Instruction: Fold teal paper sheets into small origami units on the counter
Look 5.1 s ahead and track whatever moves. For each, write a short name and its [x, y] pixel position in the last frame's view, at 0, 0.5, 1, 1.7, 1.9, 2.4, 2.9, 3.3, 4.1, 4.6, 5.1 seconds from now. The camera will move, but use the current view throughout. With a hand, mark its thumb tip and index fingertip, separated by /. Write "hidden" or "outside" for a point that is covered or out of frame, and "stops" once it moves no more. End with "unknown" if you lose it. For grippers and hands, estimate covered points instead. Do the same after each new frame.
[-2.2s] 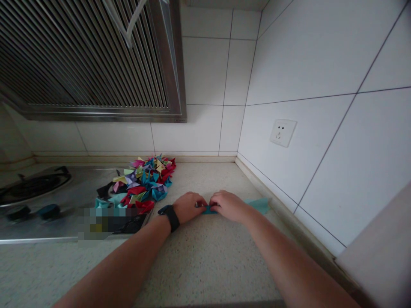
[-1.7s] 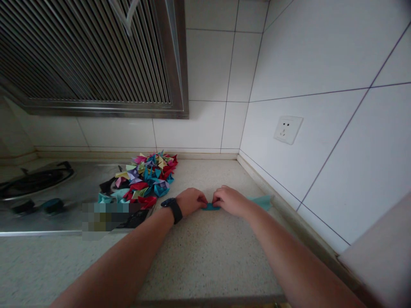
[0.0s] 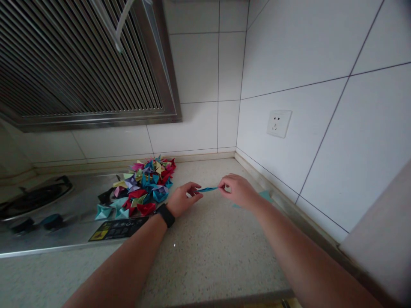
left hand: [202, 195]/[201, 188] [205, 194]/[204, 191] [206, 193]/[205, 197] [209, 194]/[207, 198] [208, 194]/[208, 199] stops
right hand: [222, 189]/[220, 189] [212, 199]/[212, 194] [208, 193]/[208, 196] [209, 190]/[210, 196] [208, 191]/[211, 198] [211, 189]/[212, 194] [209, 193]/[211, 197] [208, 191]/[209, 196] stops

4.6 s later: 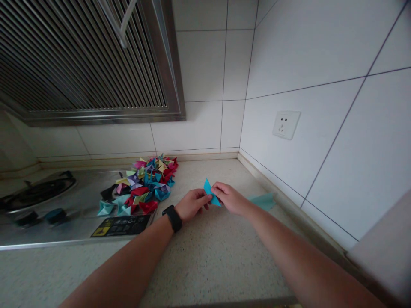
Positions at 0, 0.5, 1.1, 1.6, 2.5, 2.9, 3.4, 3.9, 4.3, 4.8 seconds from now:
left hand: [213, 197]/[210, 203] [213, 198]/[210, 203] [212, 195]/[209, 201] [209, 191]/[208, 198] [209, 195]/[209, 196] [209, 196]/[209, 193] [211, 201]/[211, 199] [211, 204]/[212, 202] stops
right hand: [211, 191]/[213, 198] [213, 192]/[215, 199] [211, 190]/[214, 198] [212, 191]/[215, 199] [216, 196]/[217, 196] [219, 196]/[218, 192] [216, 199]/[216, 198] stops

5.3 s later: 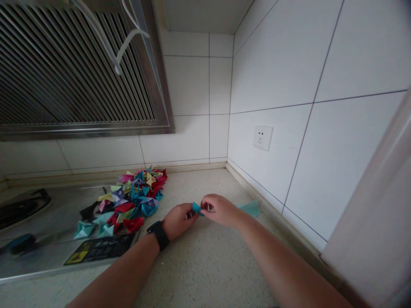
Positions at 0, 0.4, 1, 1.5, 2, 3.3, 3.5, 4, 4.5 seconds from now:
folded teal origami paper: [198, 209] [198, 208] [198, 210] [197, 204] [199, 206] [197, 203] [197, 203] [195, 201] [193, 202]
left hand: [199, 215]/[198, 216] [199, 215]/[199, 217] [199, 214]/[200, 217] [199, 210]/[199, 215] [198, 207]/[197, 216] [201, 210]/[197, 217] [201, 210]/[198, 217] [199, 208]/[195, 215] [196, 205]/[196, 199]
right hand: [204, 212]/[204, 210] [203, 212]/[203, 211] [203, 212]/[203, 210] [201, 209]/[203, 209] [200, 203]/[202, 209] [199, 202]/[203, 211] [198, 201]/[203, 210] [199, 203]/[204, 210] [206, 203]/[205, 202]

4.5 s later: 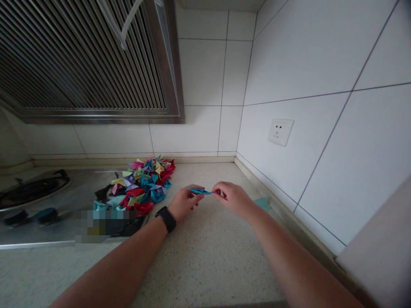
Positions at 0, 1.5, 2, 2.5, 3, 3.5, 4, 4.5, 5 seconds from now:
folded teal origami paper: [202, 192] [207, 199] [209, 210] [210, 217] stops
left hand: [204, 196]/[204, 190] [206, 200]/[205, 199] [208, 208]/[208, 211] [207, 215]/[207, 215] stops
right hand: [215, 195]/[214, 194] [211, 200]/[209, 200] [212, 208]/[210, 208] [214, 216]/[212, 214] stops

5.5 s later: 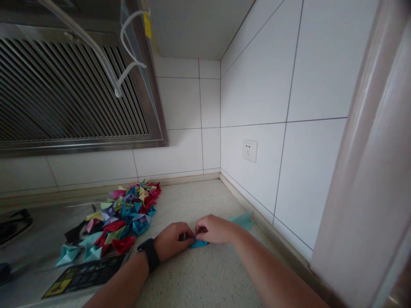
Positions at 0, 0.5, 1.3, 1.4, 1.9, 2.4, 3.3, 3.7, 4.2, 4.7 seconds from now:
folded teal origami paper: [198, 243] [196, 238] [193, 223] [193, 224] [191, 222] [191, 222] [193, 221] [191, 216] [191, 223] [190, 221]
left hand: [192, 240]/[194, 239] [192, 233]/[193, 234] [193, 224]/[190, 229] [192, 223]/[190, 229] [190, 221]/[188, 227] [191, 221]/[188, 227] [191, 227]/[187, 231] [190, 223]/[190, 233] [191, 234]/[190, 240] [191, 227]/[191, 235]
right hand: [200, 238]/[198, 236] [199, 235]/[197, 234] [196, 225]/[196, 226] [195, 225]/[196, 226] [193, 222]/[193, 225] [193, 223]/[194, 226] [194, 220]/[196, 224] [194, 219]/[196, 223] [193, 227]/[199, 231] [194, 230]/[194, 233]

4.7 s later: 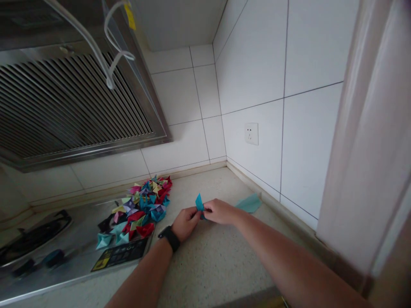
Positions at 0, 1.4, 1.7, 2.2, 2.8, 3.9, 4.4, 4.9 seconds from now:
left hand: [201, 211]/[203, 218] [201, 204]/[203, 209] [200, 202]/[202, 206] [201, 208]/[203, 204] [202, 209]/[202, 200] [201, 211]/[203, 206] stops
right hand: [205, 214]/[206, 216] [208, 203]/[208, 202] [211, 202]/[210, 201] [207, 205]/[207, 202] [206, 210]/[203, 205] [207, 206]/[208, 210] stops

